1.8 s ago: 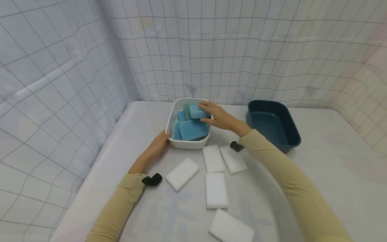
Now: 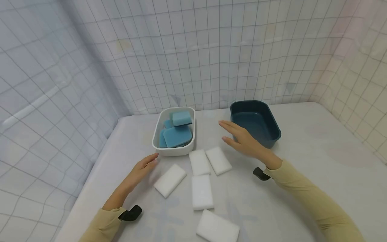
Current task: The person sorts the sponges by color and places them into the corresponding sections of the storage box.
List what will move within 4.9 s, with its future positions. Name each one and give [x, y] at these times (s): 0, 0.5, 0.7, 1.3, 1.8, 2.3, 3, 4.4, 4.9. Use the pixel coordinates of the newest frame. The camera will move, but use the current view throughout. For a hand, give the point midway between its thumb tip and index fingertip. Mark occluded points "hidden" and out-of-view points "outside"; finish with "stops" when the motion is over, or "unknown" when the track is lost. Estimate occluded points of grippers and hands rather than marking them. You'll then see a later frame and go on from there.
white sponge: [170, 180] [170, 180] [170, 180] [170, 180] [171, 180] [172, 180] [172, 172] [204, 154] [224, 144]
left hand: [151, 157] [160, 169] [162, 171] [166, 177] [165, 183] [165, 182] [164, 175] [196, 157] [214, 148]
right hand: [215, 131] [228, 129] [235, 124] [272, 111] [269, 122] [265, 125] stops

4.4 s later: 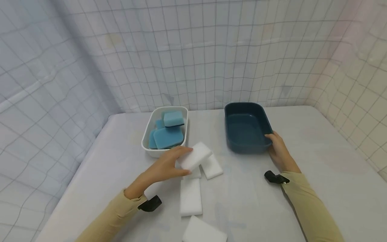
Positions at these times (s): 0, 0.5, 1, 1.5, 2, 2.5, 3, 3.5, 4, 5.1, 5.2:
white sponge: [195, 157] [216, 147] [220, 144] [223, 143] [229, 141] [242, 138] [248, 135] [247, 139] stops
left hand: [186, 160] [205, 151] [211, 147] [214, 145] [219, 144] [232, 141] [237, 138] [240, 136] [231, 137] [195, 154] [194, 157]

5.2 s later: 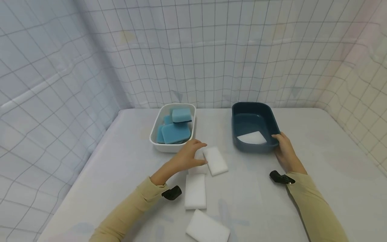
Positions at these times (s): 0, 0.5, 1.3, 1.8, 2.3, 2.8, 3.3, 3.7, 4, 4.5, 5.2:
white sponge: [197, 169] [198, 162] [201, 163] [201, 163] [202, 160] [204, 158] [209, 153] [212, 147] [217, 144] [221, 143] [226, 143]
left hand: [200, 154] [196, 159] [197, 162] [197, 161] [199, 158] [202, 155] [206, 151] [210, 145] [215, 143] [219, 143] [224, 142]

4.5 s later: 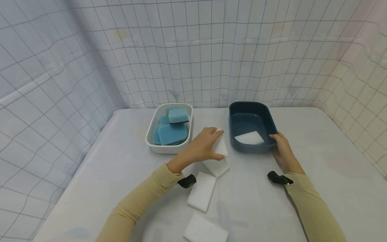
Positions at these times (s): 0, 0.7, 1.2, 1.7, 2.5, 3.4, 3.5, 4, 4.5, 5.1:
white sponge: [220, 145] [224, 144] [226, 144] [227, 145] hidden [237, 144] [237, 143] [241, 141] [248, 139] [249, 125]

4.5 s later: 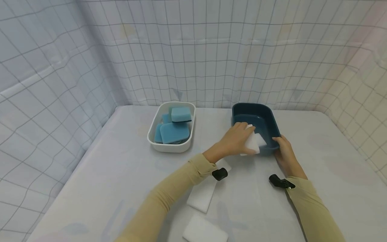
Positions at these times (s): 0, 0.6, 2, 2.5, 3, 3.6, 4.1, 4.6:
white sponge: [251, 141] [253, 127] [253, 130] stops
left hand: [249, 140] [249, 132] [224, 141] [218, 153] [216, 158] [215, 165] [212, 167] [211, 166]

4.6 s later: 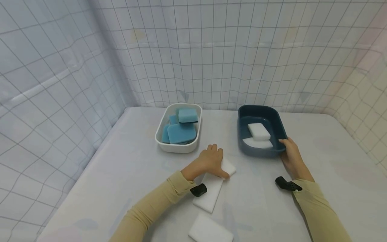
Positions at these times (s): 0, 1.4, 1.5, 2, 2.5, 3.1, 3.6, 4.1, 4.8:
white sponge: [226, 167] [231, 156] [231, 155] [234, 151] [236, 147] [243, 142] [249, 141] [254, 140] [260, 136]
left hand: [217, 167] [222, 155] [223, 154] [225, 150] [227, 147] [235, 143] [240, 139] [245, 139] [253, 136]

